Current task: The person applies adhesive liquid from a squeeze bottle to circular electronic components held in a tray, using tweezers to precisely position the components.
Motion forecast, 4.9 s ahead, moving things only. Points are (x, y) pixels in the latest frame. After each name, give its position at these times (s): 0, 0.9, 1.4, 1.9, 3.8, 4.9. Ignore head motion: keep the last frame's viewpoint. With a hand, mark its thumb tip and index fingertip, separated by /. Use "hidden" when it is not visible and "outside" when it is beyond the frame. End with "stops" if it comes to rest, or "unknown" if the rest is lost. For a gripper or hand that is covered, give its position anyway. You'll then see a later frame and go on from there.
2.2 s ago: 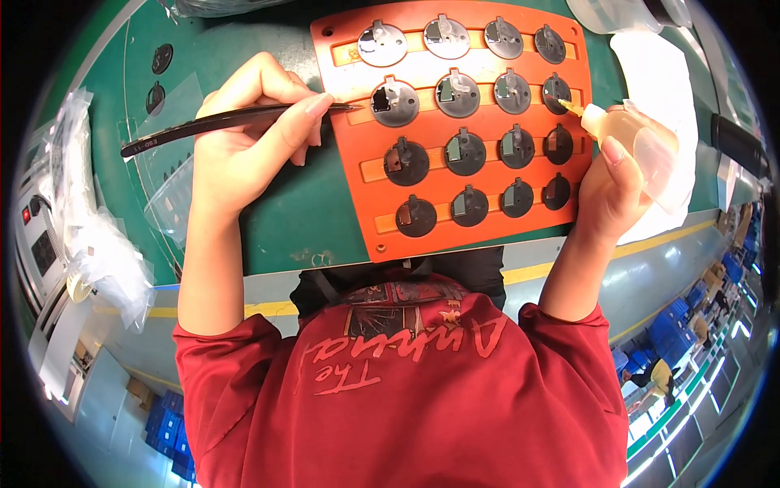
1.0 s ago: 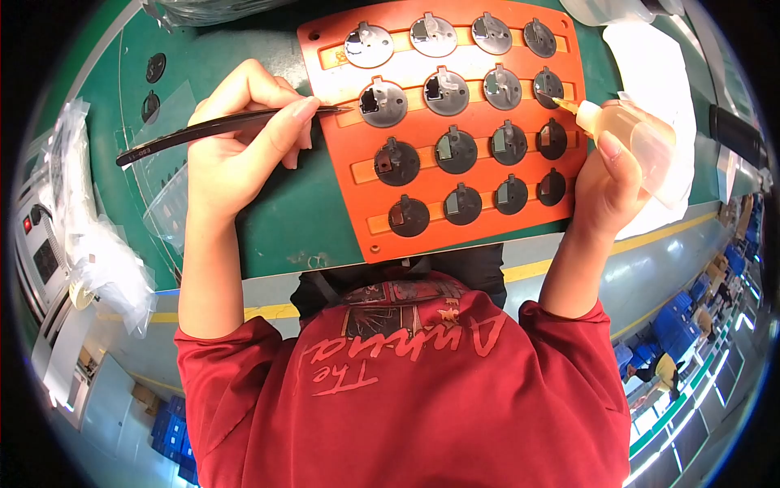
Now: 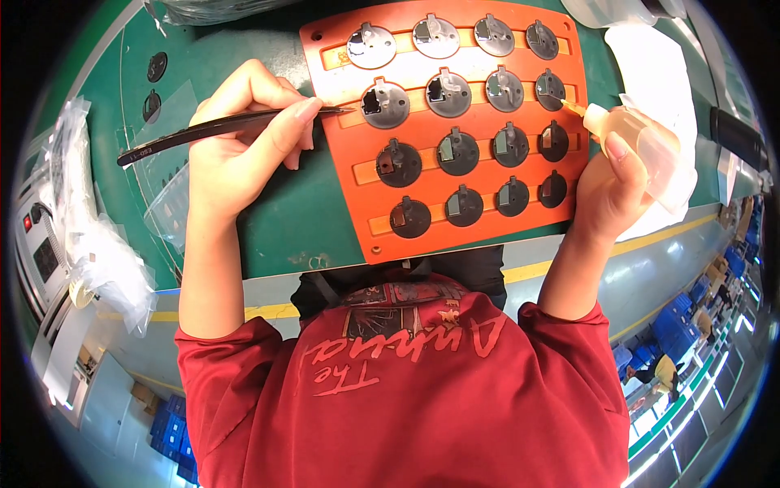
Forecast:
translucent squeeze bottle with yellow needle tip: (635, 144) (636, 139) (629, 131) (630, 132) (663, 154) (664, 154)
right hand: (616, 142)/(632, 115) (619, 136)/(635, 109) (609, 127)/(632, 102) (607, 128)/(628, 103) (654, 133)/(660, 104) (656, 135)/(664, 108)

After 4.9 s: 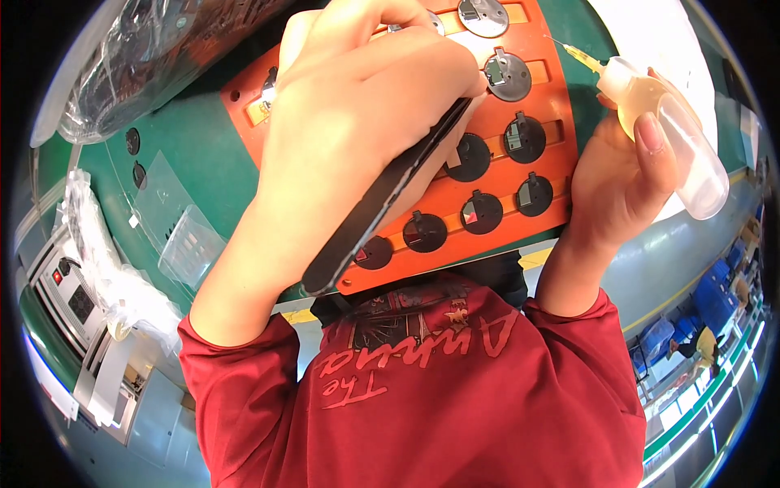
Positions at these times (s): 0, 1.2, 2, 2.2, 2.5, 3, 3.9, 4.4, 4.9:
black tweezers: hidden hidden (229, 288) (229, 288) (237, 285) (275, 286) (364, 285) (360, 287) (356, 281)
translucent squeeze bottle with yellow needle tip: (667, 131) (667, 131) (596, 217) (567, 239) (510, 272) (498, 274) (538, 258) (537, 274) (570, 256)
right hand: (651, 107)/(660, 66) (652, 119)/(655, 73) (545, 198)/(610, 152) (501, 226)/(581, 169) (448, 261)/(493, 218) (442, 261)/(479, 225) (463, 255)/(525, 204) (466, 272)/(524, 224) (501, 260)/(572, 200)

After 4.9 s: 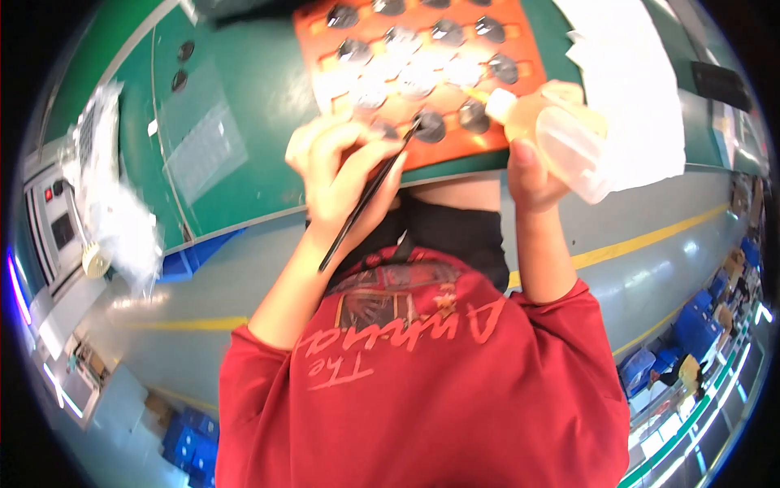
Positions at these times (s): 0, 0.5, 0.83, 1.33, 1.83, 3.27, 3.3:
black tweezers: (369, 194) (539, 63) (596, 30) (609, 64) (640, 99) (216, 202) (216, 203)
translucent squeeze bottle with yellow needle tip: (555, 140) (654, 132) (635, 104) (649, 116) (663, 145) (515, 171) (515, 170)
white wiping cloth: (631, 85) (631, 85) (633, 69) (637, 74) (641, 78) (600, 77) (600, 77)
left hand: (393, 157)/(391, 146) (566, 39)/(565, 49) (577, 34)/(571, 30) (598, 75)/(593, 65) (627, 97)/(627, 92) (228, 196)/(244, 182) (229, 197)/(244, 183)
right hand: (502, 144)/(548, 102) (642, 103)/(650, 100) (615, 78)/(623, 83) (642, 100)/(640, 97) (663, 131)/(658, 127) (462, 180)/(503, 126) (461, 181)/(502, 128)

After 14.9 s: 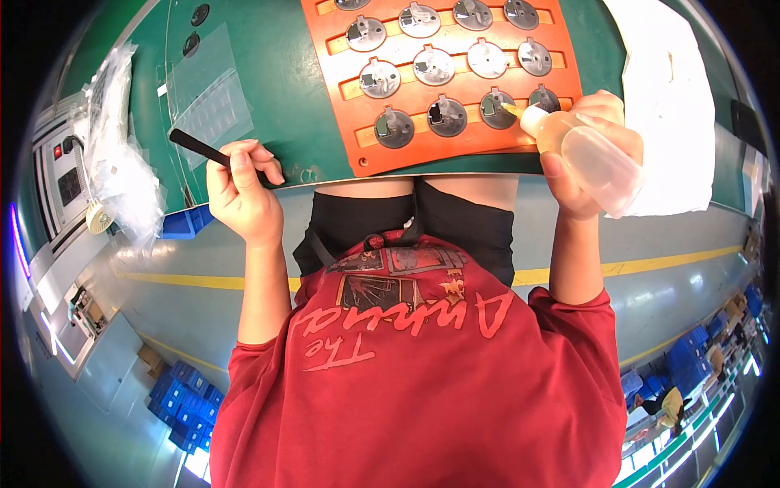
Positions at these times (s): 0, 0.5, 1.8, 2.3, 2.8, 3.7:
translucent squeeze bottle with yellow needle tip: (585, 157) (581, 156) (567, 120) (570, 122) (568, 119) (572, 124)
right hand: (529, 151)/(581, 119) (523, 149)/(575, 117) (507, 121)/(563, 76) (509, 120)/(564, 75) (507, 121)/(559, 77) (511, 123)/(569, 78)

